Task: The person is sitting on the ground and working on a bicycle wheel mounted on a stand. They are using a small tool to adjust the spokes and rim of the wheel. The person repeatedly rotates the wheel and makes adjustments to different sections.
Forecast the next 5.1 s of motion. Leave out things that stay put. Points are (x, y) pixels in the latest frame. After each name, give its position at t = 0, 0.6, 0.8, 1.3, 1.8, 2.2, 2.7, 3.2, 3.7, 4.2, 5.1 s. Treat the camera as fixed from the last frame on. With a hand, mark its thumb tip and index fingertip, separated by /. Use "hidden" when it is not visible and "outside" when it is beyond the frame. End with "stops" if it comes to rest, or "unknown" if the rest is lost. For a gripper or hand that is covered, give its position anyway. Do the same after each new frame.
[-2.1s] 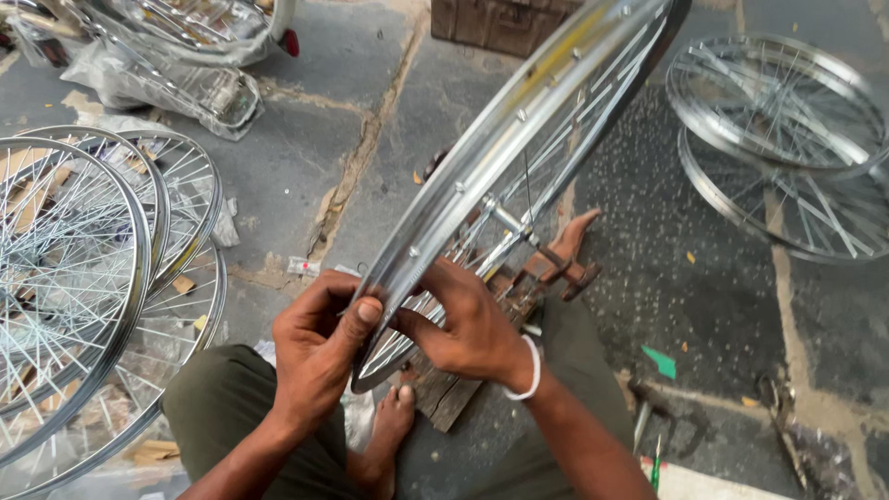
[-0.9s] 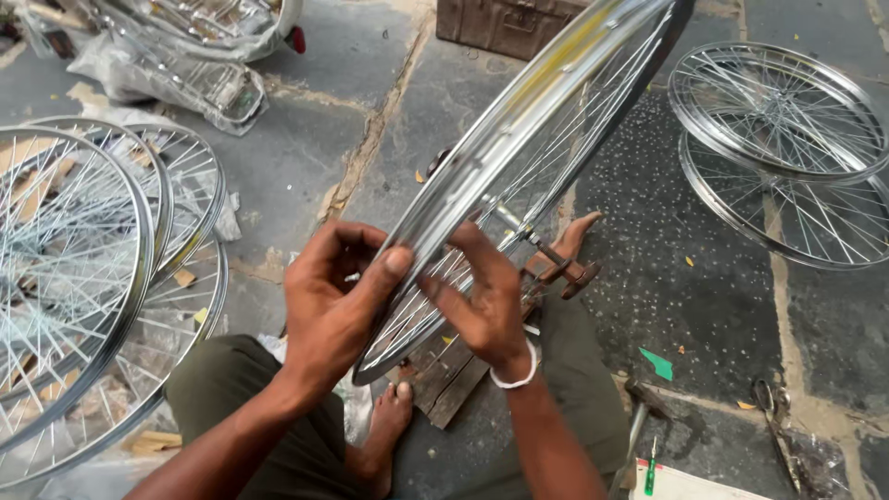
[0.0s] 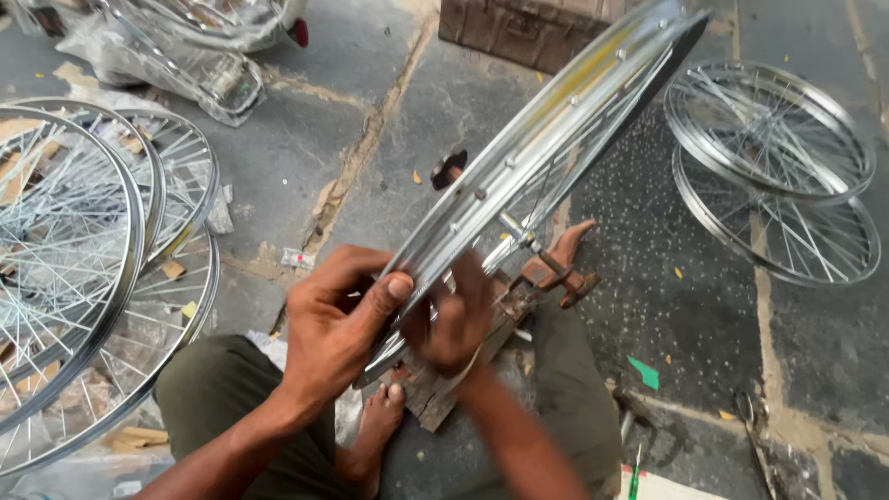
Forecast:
chrome spoked bicycle wheel: (528, 187) (539, 196) (536, 199) (518, 200) (534, 209) (524, 207) (519, 212) (531, 219) (481, 241) (478, 269) (477, 273)
small round metal spoke key: hidden hidden hidden hidden hidden hidden hidden (518, 266) (498, 393) (433, 411) (400, 389)
left hand: (403, 282)/(403, 261) (408, 289)/(412, 272) (403, 301)/(408, 288) (390, 270)/(386, 265) (408, 294)/(414, 285) (404, 289)/(402, 266) (407, 285)/(409, 281) (453, 242)/(454, 248) (353, 333)/(369, 339) (399, 323)/(404, 337) (406, 324)/(408, 342)
right hand: (409, 286)/(427, 274) (422, 283)/(442, 272) (414, 319)/(425, 298) (418, 304)/(413, 251) (421, 306)/(434, 282) (413, 281)/(427, 280) (420, 312)/(405, 263) (511, 284)/(520, 274) (492, 400)/(492, 403) (428, 417)/(431, 417) (389, 381)/(396, 385)

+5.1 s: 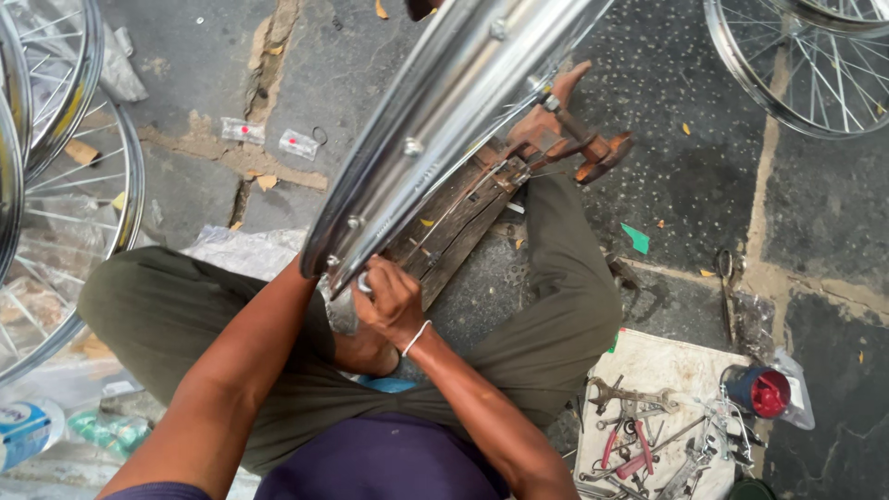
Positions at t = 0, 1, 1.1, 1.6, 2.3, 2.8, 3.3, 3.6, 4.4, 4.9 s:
chrome spoked bicycle wheel: (451, 125) (432, 122) (432, 122) (449, 111) (520, 29) (542, 13) (554, 17) (565, 16) (580, 32) (585, 64)
small round metal spoke key: (365, 282) (344, 311) (361, 291) (345, 314) (358, 269) (408, 214) (401, 231) hidden hidden (419, 237)
left hand: (366, 192)/(371, 213) (356, 197)/(360, 221) (353, 197)/(357, 222) (362, 191)/(363, 218) (294, 209)/(315, 245) (345, 218)/(347, 206) (336, 214)/(384, 187) (340, 251)/(338, 212) (340, 241)/(369, 216) (296, 274)/(291, 224)
right hand: (351, 273)/(361, 278) (329, 298)/(349, 305) (343, 284)/(361, 283) (330, 304)/(354, 313) (364, 284)/(366, 255) (374, 240)/(360, 186) (408, 240)/(423, 209) (460, 235)/(445, 201) (379, 262)/(418, 179) (401, 261)/(426, 235)

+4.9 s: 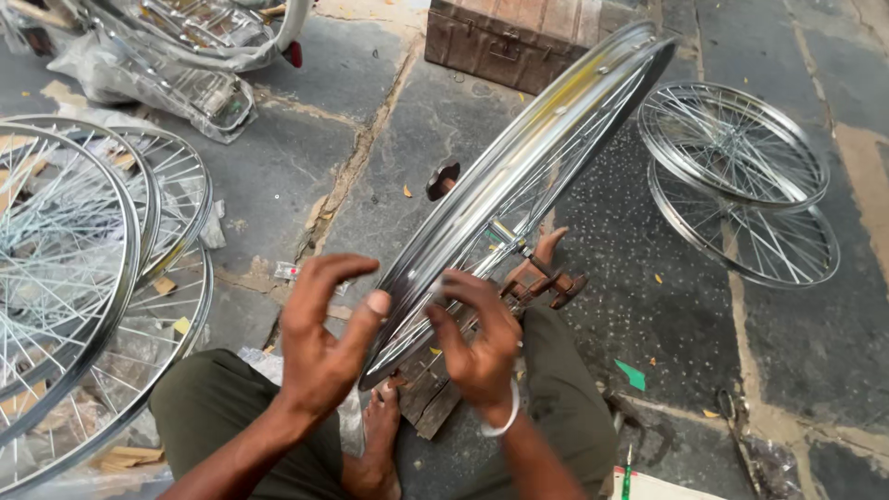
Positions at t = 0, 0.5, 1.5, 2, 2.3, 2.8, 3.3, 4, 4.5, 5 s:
chrome spoked bicycle wheel: (511, 201) (514, 205) (524, 205) (514, 208) (514, 203) (509, 210) (516, 213) (473, 244) (466, 250) (474, 256)
small round metal spoke key: (440, 289) (438, 286) (491, 273) hidden hidden hidden hidden (511, 369) (463, 375) (461, 389)
left hand: (380, 292)/(378, 274) (399, 278)/(398, 273) (396, 281)/(390, 258) (404, 277)/(401, 281) (399, 282)/(400, 283) (399, 283)/(391, 285) (405, 280)/(397, 267) (327, 331)/(340, 340) (345, 343)/(354, 352) (401, 324)/(395, 326)
right hand: (429, 304)/(444, 287) (422, 294)/(439, 265) (477, 283)/(503, 261) (417, 299)/(408, 255) (418, 272)/(433, 267) (427, 306)/(419, 280) (436, 283)/(441, 260) (507, 374)/(505, 374) (455, 369)/(460, 381) (455, 388)/(459, 395)

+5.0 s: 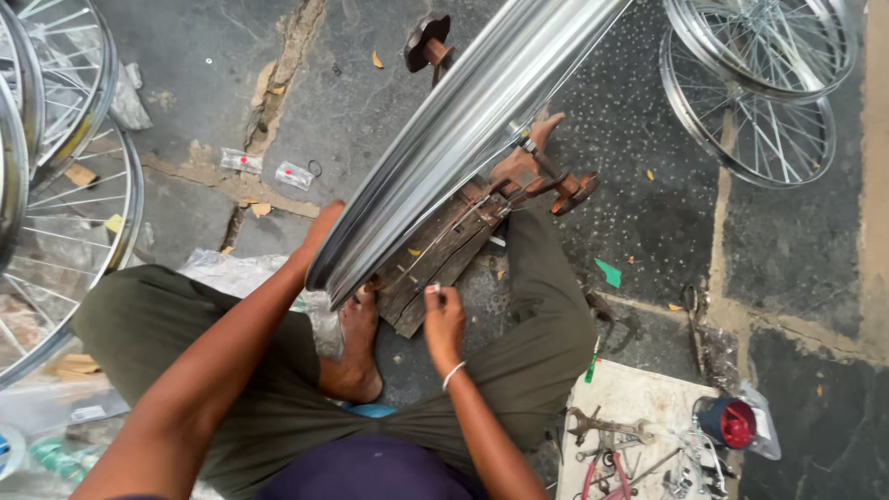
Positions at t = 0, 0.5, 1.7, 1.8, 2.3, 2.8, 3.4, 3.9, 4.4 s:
chrome spoked bicycle wheel: (458, 139) (467, 147) (442, 141) (446, 141) (449, 137) (486, 109) (543, 87) (550, 93) (557, 111)
small round metal spoke key: (435, 290) (351, 321) (330, 327) (342, 313) (341, 318) (383, 288) hidden hidden (436, 231)
left hand: (367, 218)/(361, 218) (374, 233)/(365, 230) (376, 241)/(367, 232) (375, 241)/(367, 231) (376, 238)/(368, 226) (371, 224)/(360, 208) (372, 244)/(367, 235) (373, 245)/(391, 239) (361, 239)/(355, 254)
right hand: (428, 290)/(432, 295) (330, 314)/(349, 311) (311, 307)/(338, 321) (328, 301)/(346, 298) (327, 307)/(346, 316) (375, 304)/(387, 286) (394, 273)/(373, 204) (393, 268)/(383, 215) (408, 253)/(440, 220)

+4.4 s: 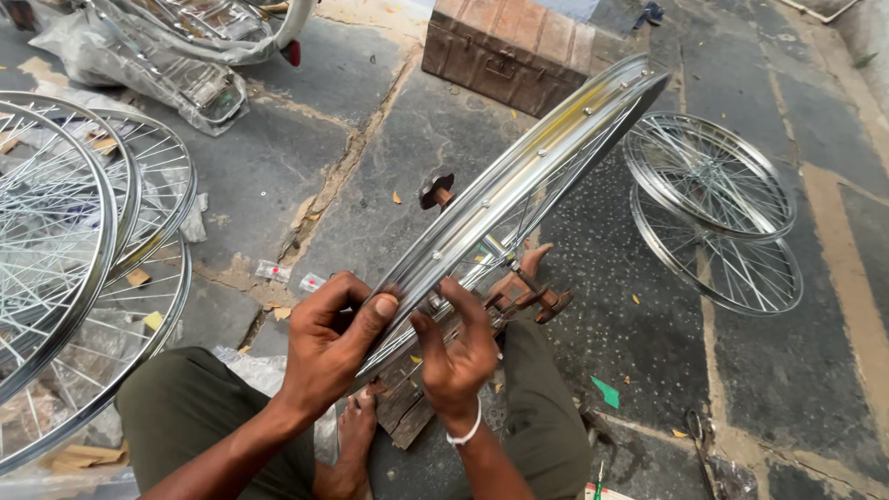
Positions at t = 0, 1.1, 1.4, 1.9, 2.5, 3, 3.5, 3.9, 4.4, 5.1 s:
chrome spoked bicycle wheel: (507, 222) (508, 216) (505, 217) (510, 219) (517, 221) (508, 225) (515, 219) (518, 212) (512, 212) (503, 256)
small round metal spoke key: (435, 300) hidden hidden hidden hidden hidden hidden hidden (448, 286) (448, 318)
left hand: (385, 302)/(378, 318) (384, 298)/(385, 298) (385, 302)/(386, 315) (387, 300)/(389, 310) (382, 317)/(390, 315) (418, 269)/(402, 270) (416, 281)/(421, 246) (409, 280)/(407, 284) (401, 291)/(399, 284) (383, 311)/(378, 287)
right hand: (415, 315)/(438, 292) (396, 311)/(415, 287) (395, 306)/(389, 286) (405, 298)/(405, 283) (399, 334)/(420, 315) (437, 283)/(451, 256) (412, 291)/(443, 276) (430, 285)/(430, 258) (422, 280)/(421, 263) (423, 318)/(467, 289)

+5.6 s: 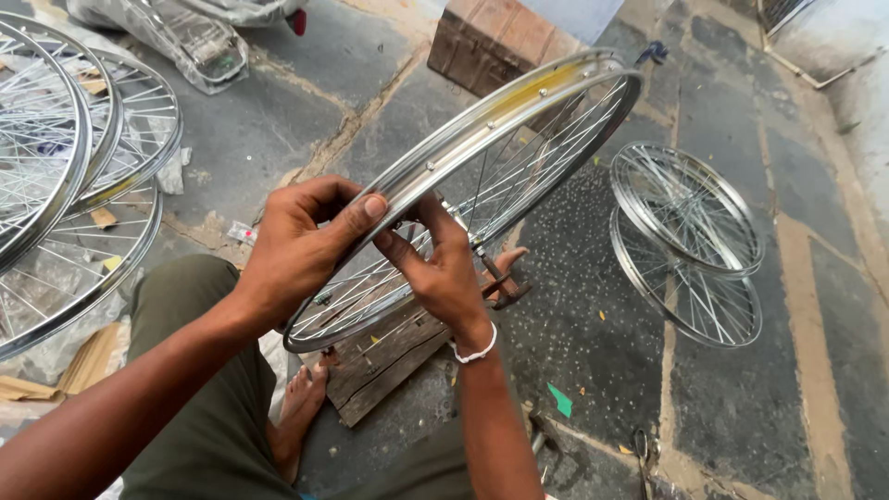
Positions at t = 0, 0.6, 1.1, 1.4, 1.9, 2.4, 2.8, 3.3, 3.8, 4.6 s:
chrome spoked bicycle wheel: (465, 201) (471, 198) (461, 221) (452, 251) (415, 273) (412, 272) (418, 273) (422, 273) (423, 275) (410, 276)
small round metal spoke key: hidden hidden (449, 298) (395, 409) (377, 373) (379, 369) (384, 366) (297, 376) (308, 378) (289, 378)
left hand: (375, 203)/(378, 218) (399, 204)/(396, 202) (326, 253)/(343, 247) (263, 300)/(276, 313) (273, 377)/(286, 367) (313, 385)/(311, 371) (327, 316)/(331, 323) (334, 319)/(336, 329) (334, 321)/(334, 332) (338, 329)/(335, 341)
right hand: (377, 231)/(382, 198) (407, 220)/(418, 206) (441, 313)/(443, 310) (391, 400)/(393, 409) (363, 357)/(381, 384) (366, 352)/(377, 383) (374, 356)/(388, 362) (276, 374)/(300, 372) (301, 371)/(311, 375) (279, 365)/(294, 372)

